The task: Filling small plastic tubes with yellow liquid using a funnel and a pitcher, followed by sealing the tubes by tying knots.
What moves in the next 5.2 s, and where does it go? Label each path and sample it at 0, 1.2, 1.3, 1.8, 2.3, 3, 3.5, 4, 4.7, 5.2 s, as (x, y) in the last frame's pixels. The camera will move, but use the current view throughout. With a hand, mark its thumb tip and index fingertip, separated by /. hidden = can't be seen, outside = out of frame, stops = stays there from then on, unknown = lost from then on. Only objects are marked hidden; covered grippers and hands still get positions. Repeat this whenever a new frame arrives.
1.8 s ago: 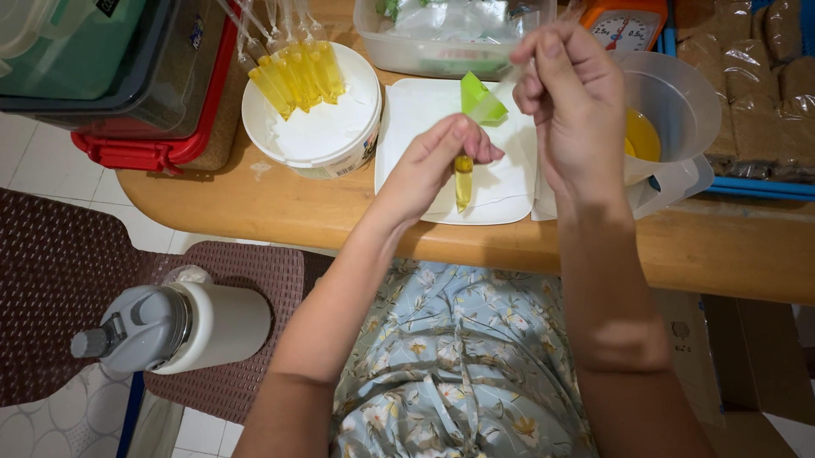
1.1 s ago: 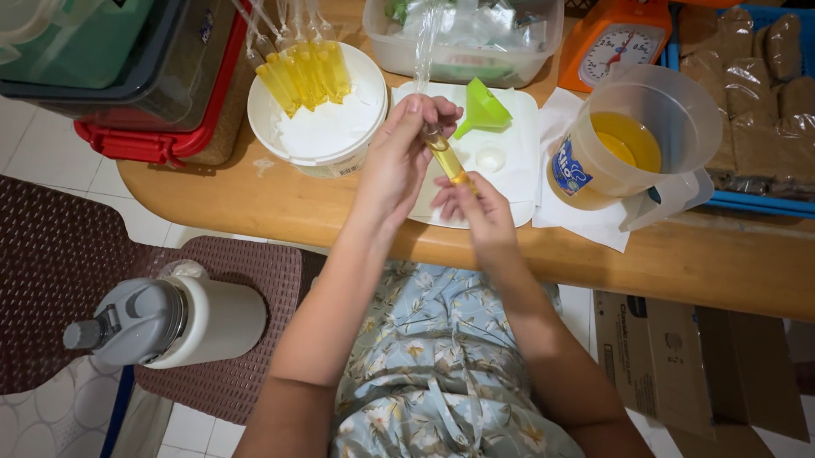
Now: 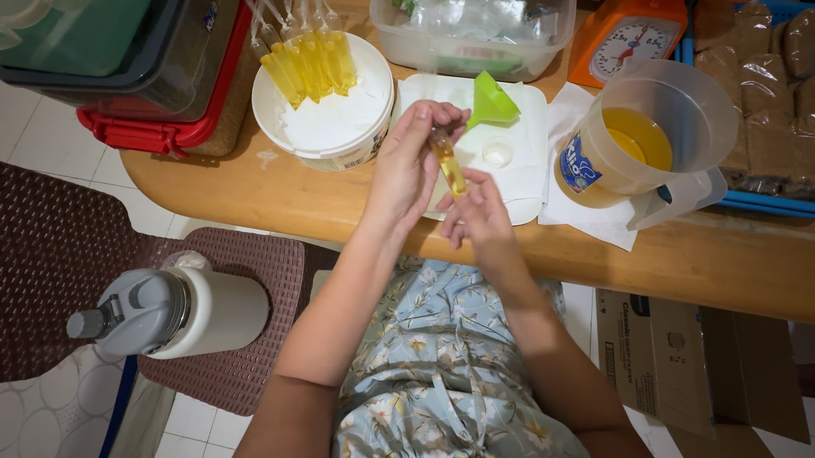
small plastic tube of yellow liquid: (451, 169) (297, 75) (295, 76) hidden hidden hidden hidden hidden hidden hidden
small plastic tube of yellow liquid: hidden hidden hidden hidden (342, 64) (448, 159) (461, 181) (453, 185) (392, 213) (549, 184)
left hand: (424, 108)/(443, 120) (300, 2)/(324, 11) (292, 10)/(309, 28) (320, 30)/(333, 37) (324, 38)/(327, 49) (435, 100)/(449, 106) (455, 120)/(465, 126) (445, 122)/(463, 128) (423, 208)/(427, 210) (530, 130)/(530, 121)
right hand: (461, 193)/(452, 179) (460, 200)/(437, 202) (457, 201)/(436, 204) (458, 205)/(442, 205) (458, 206)/(443, 208) (446, 198)/(460, 165) (485, 186)/(446, 207) (472, 194)/(436, 212) (488, 207)/(487, 204) (515, 141)/(510, 132)

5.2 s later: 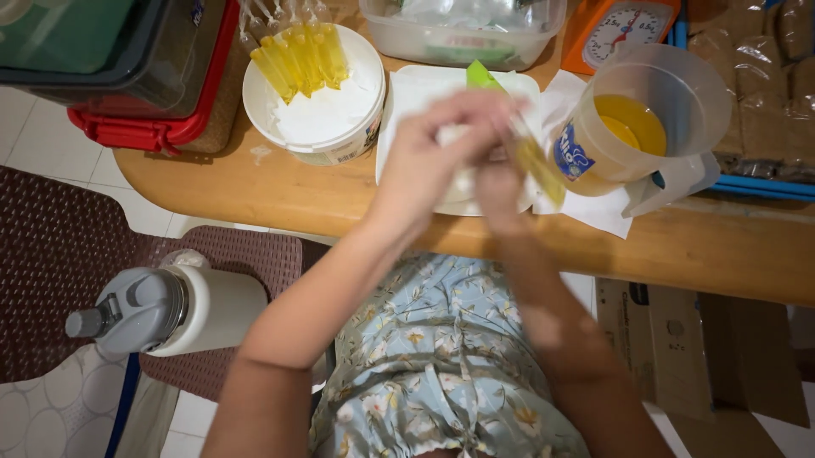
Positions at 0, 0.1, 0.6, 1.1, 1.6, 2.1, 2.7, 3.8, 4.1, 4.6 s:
small plastic tube of yellow liquid: (539, 169) (504, 125) (432, 183) (448, 154) (443, 164) (450, 173) (451, 165) stops
left hand: (515, 113)/(516, 104) (480, 85)/(484, 75) (421, 138)/(428, 145) (411, 128)/(437, 126) (423, 144)/(444, 131) (422, 138)/(457, 133) (451, 164)/(460, 153) (462, 149)/(459, 142) (455, 140)/(445, 120) (460, 124)/(462, 116)
right hand: (506, 128)/(500, 119) (447, 140)/(434, 144) (450, 131)/(444, 137) (465, 118)/(456, 127) (458, 132)/(448, 137) (474, 116)/(465, 128) (472, 110)/(461, 93) (472, 139)/(467, 138) (470, 143)/(465, 142) (455, 133)/(458, 133)

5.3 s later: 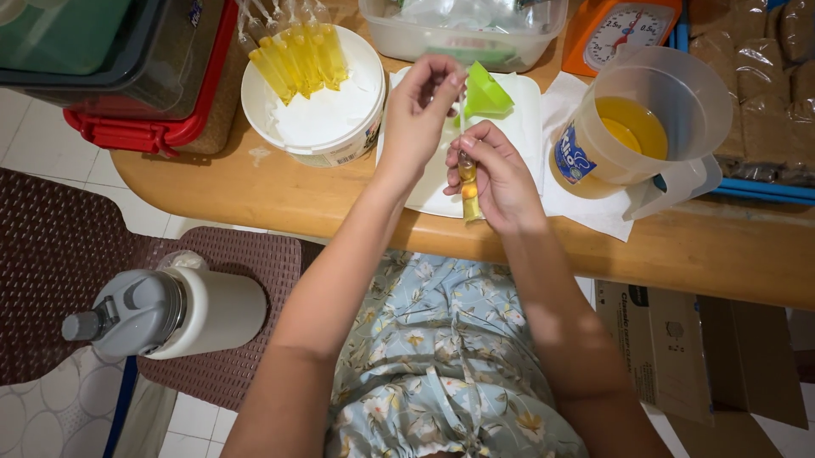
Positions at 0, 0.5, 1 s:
small plastic tube of yellow liquid: (469, 192) (466, 195) (434, 148)
left hand: (459, 76)/(462, 79) (458, 69)/(460, 71) (419, 95)/(438, 98)
right hand: (463, 140)/(468, 146) (459, 149)/(460, 157) (450, 152)/(446, 123)

